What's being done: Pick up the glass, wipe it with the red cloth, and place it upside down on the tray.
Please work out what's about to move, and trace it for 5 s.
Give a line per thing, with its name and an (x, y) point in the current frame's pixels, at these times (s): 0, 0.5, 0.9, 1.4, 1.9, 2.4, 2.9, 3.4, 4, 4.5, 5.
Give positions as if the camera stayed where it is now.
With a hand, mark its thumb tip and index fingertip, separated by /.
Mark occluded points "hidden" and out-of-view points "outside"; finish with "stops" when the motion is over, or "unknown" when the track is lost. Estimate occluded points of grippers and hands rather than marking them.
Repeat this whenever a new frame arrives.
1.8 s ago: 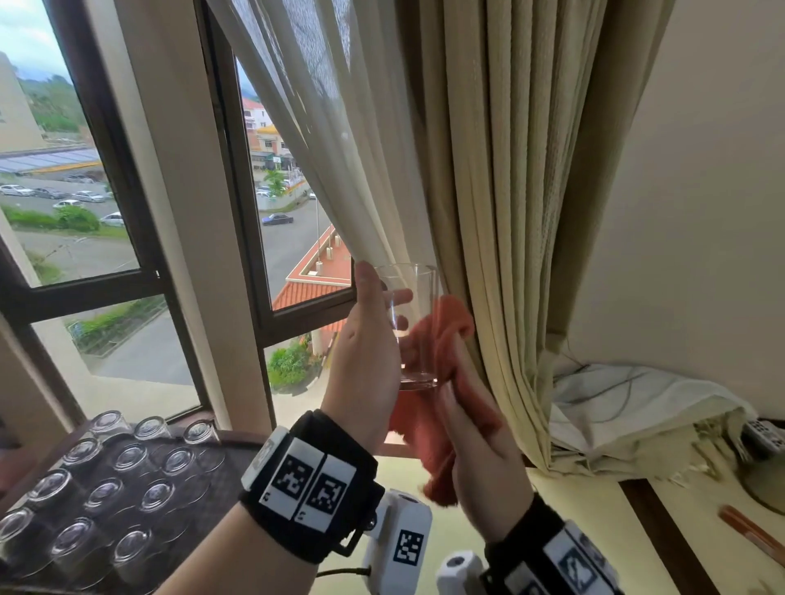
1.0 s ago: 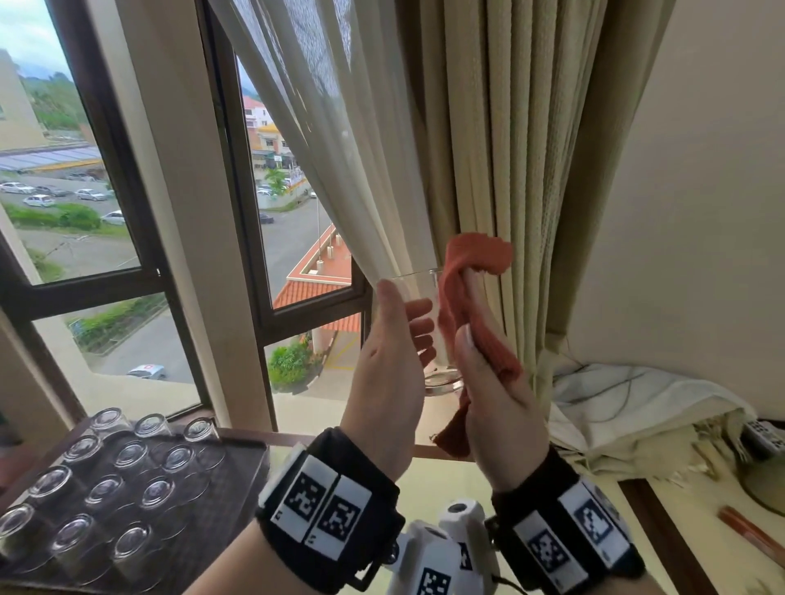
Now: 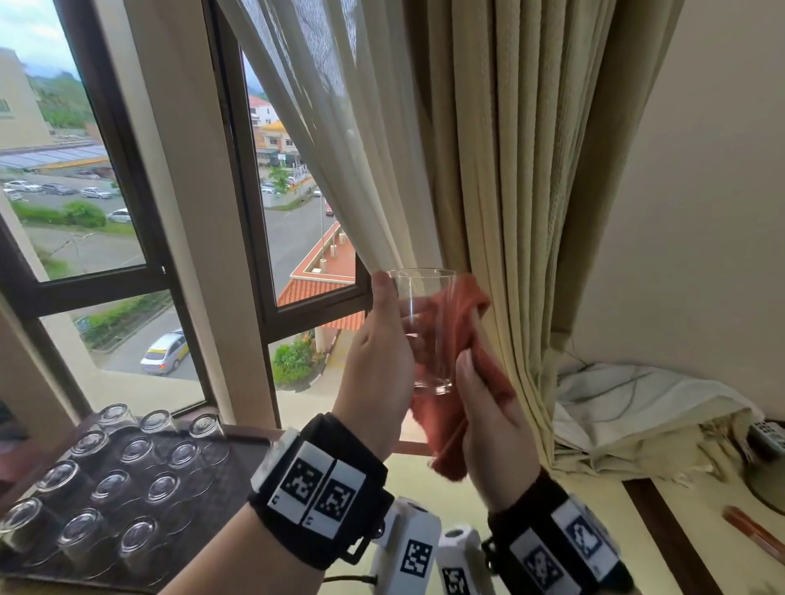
clear drinking glass: (423, 331) (412, 318) (395, 322) (397, 309) (409, 322) (438, 324) (431, 333) (420, 324) (422, 338) (419, 335) (412, 331)
red cloth: (454, 371) (439, 385) (414, 383) (429, 369) (454, 372) (489, 333) (474, 342) (456, 364) (471, 341) (454, 372) (446, 395)
left hand: (377, 274)/(442, 307) (422, 267)/(408, 296) (359, 281)/(419, 309) (346, 261)/(406, 286) (358, 252)/(417, 289) (401, 268)/(455, 296) (391, 275)/(446, 303) (380, 260)/(437, 293) (389, 275)/(435, 304) (378, 272)/(441, 306) (367, 263)/(433, 300)
right hand: (452, 355)/(434, 327) (446, 366)/(441, 321) (421, 411)/(420, 344) (424, 408)/(421, 340) (435, 386)/(439, 321) (471, 343)/(454, 315) (462, 343)/(442, 307) (450, 351)/(439, 307) (449, 338)/(438, 301) (449, 365)/(447, 302) (441, 383)/(439, 324)

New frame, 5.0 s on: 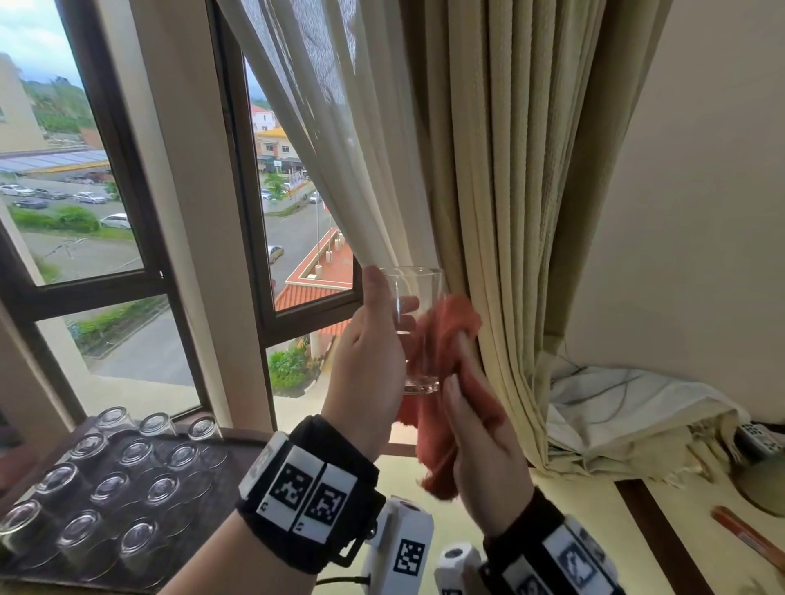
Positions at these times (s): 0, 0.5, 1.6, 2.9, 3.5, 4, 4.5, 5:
clear drinking glass: (412, 330) (399, 313) (406, 329) (420, 347) (411, 337) (430, 338) (426, 351) (425, 357)
red cloth: (444, 390) (430, 411) (434, 413) (455, 351) (457, 358) (475, 341) (472, 355) (465, 380)
left hand: (371, 266)/(432, 302) (443, 260)/(391, 280) (365, 277)/(418, 304) (410, 279)/(429, 301) (407, 263)/(405, 283) (394, 275)/(439, 308) (417, 284)/(431, 309) (412, 283)/(428, 311)
right hand: (440, 378)/(438, 324) (433, 399)/(432, 340) (430, 410)/(432, 354) (451, 344)/(436, 305) (445, 370)/(424, 340) (458, 342)/(445, 297) (457, 357)/(450, 302) (458, 364)/(448, 323)

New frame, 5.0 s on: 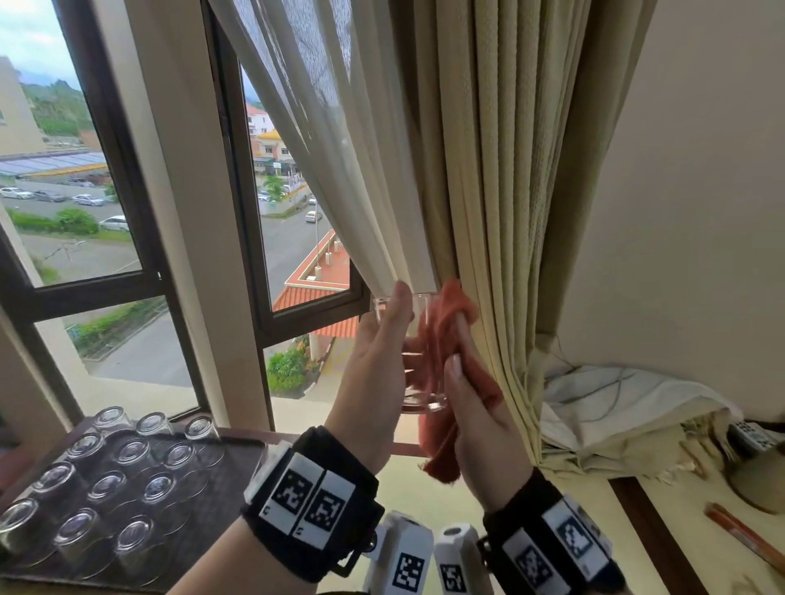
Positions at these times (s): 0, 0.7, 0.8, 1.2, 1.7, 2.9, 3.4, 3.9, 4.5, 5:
clear drinking glass: (412, 352) (399, 351) (385, 337) (399, 350) (425, 345) (403, 352) (410, 348) (425, 394) (399, 324) (421, 334)
red cloth: (450, 374) (440, 362) (421, 389) (442, 354) (448, 439) (452, 393) (450, 398) (468, 387) (433, 364) (439, 396)
left hand: (397, 280)/(417, 308) (391, 287)/(432, 321) (368, 276)/(412, 324) (397, 288)/(423, 331) (464, 350)/(426, 313) (412, 347)/(372, 331) (421, 347)/(384, 340) (446, 383)/(427, 391) (396, 307)/(429, 334) (431, 330)/(435, 349)
right hand: (443, 358)/(434, 319) (428, 377)/(429, 315) (417, 417)/(415, 351) (429, 358)/(414, 326) (497, 384)/(450, 367) (466, 363)/(434, 357) (476, 356)/(449, 356) (471, 368)/(465, 357) (423, 399)/(407, 340) (400, 435)/(389, 401)

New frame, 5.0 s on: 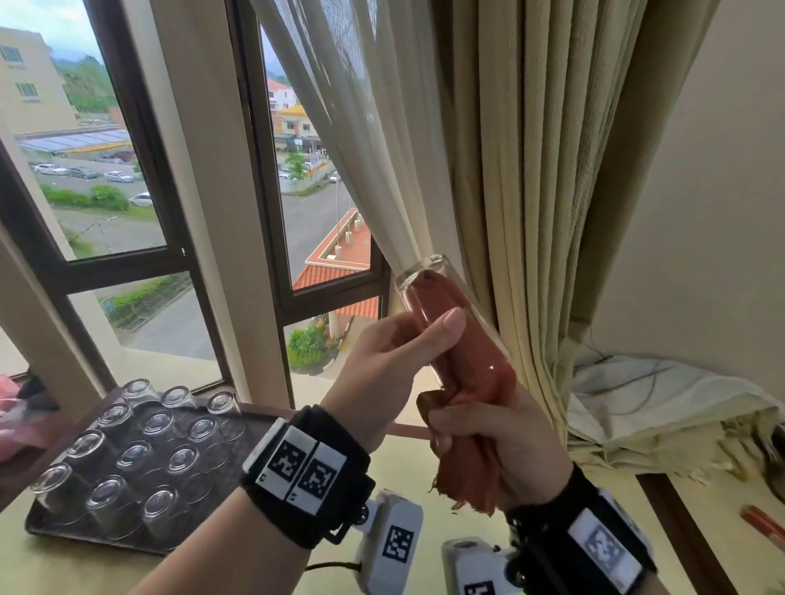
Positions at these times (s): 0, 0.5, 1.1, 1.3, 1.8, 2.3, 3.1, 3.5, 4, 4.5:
clear drinking glass: (451, 321) (437, 336) (432, 333) (439, 336) (446, 346) (435, 341) (450, 357) (433, 354) (384, 401) (182, 450)
red cloth: (470, 390) (446, 393) (466, 403) (482, 385) (467, 387) (455, 404) (444, 410) (434, 397) (423, 461) (368, 453)
left hand: (464, 318)/(466, 338) (444, 326)/(444, 349) (433, 331)/(452, 343) (436, 340)/(455, 338) (431, 309)/(441, 332) (421, 318)/(435, 329) (433, 330)/(443, 334) (422, 331)/(432, 336) (374, 378)/(366, 374) (198, 432)/(159, 424)
right hand: (426, 431)/(413, 392) (409, 433)/(399, 398) (476, 348)/(422, 361) (479, 345)/(457, 352) (452, 406)/(436, 364) (458, 436)/(424, 384) (417, 434)/(404, 400) (452, 426)/(409, 369) (399, 446)/(382, 419) (354, 459)/(354, 450)

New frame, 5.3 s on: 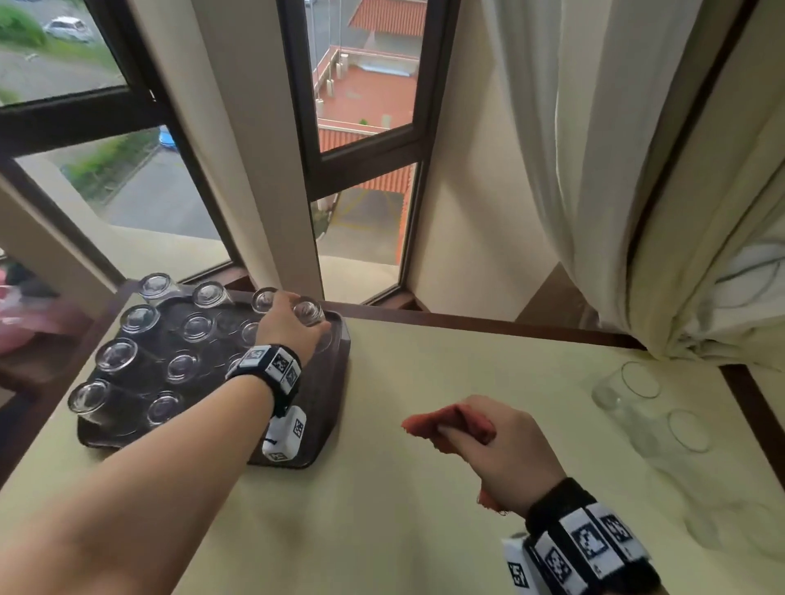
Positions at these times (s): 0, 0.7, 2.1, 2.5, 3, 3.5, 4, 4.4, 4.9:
red cloth: (454, 427) (512, 426) outside outside hidden hidden outside outside outside
clear drinking glass: (626, 386) (626, 386) (686, 400) outside outside outside outside outside outside
left hand: (326, 321)/(299, 302) (344, 315)/(303, 291) (737, 407)/(671, 351) outside unknown
right hand: (450, 424)/(444, 432) (514, 422)/(501, 423) outside outside unknown

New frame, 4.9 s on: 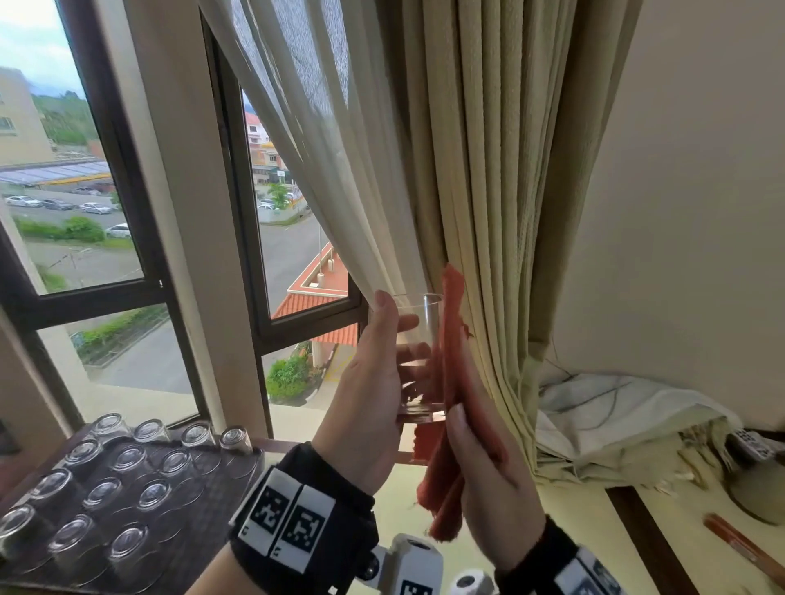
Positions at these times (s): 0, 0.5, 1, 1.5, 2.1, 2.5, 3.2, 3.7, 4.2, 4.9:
red cloth: (451, 407) (443, 416) (444, 409) (441, 406) (432, 413) (422, 375) (417, 416) (420, 409) (434, 387) (424, 404)
clear drinking glass: (416, 358) (412, 347) (414, 351) (408, 348) (404, 337) (397, 334) (397, 341) (392, 329) (404, 337) (395, 336)
left hand: (386, 297)/(430, 325) (436, 291)/(412, 320) (377, 296)/(439, 336) (370, 296)/(432, 332) (434, 298)/(403, 310) (369, 284)/(417, 311) (362, 295)/(405, 309) (422, 288)/(393, 303) (372, 295)/(424, 316) (363, 290)/(411, 312)
right hand: (450, 408)/(455, 340) (446, 403)/(446, 349) (443, 413)/(450, 350) (433, 410)/(442, 346) (432, 407)/(442, 345) (413, 405)/(414, 341) (420, 397)/(430, 340) (419, 415)/(428, 352) (431, 411)/(432, 345) (421, 401)/(426, 341)

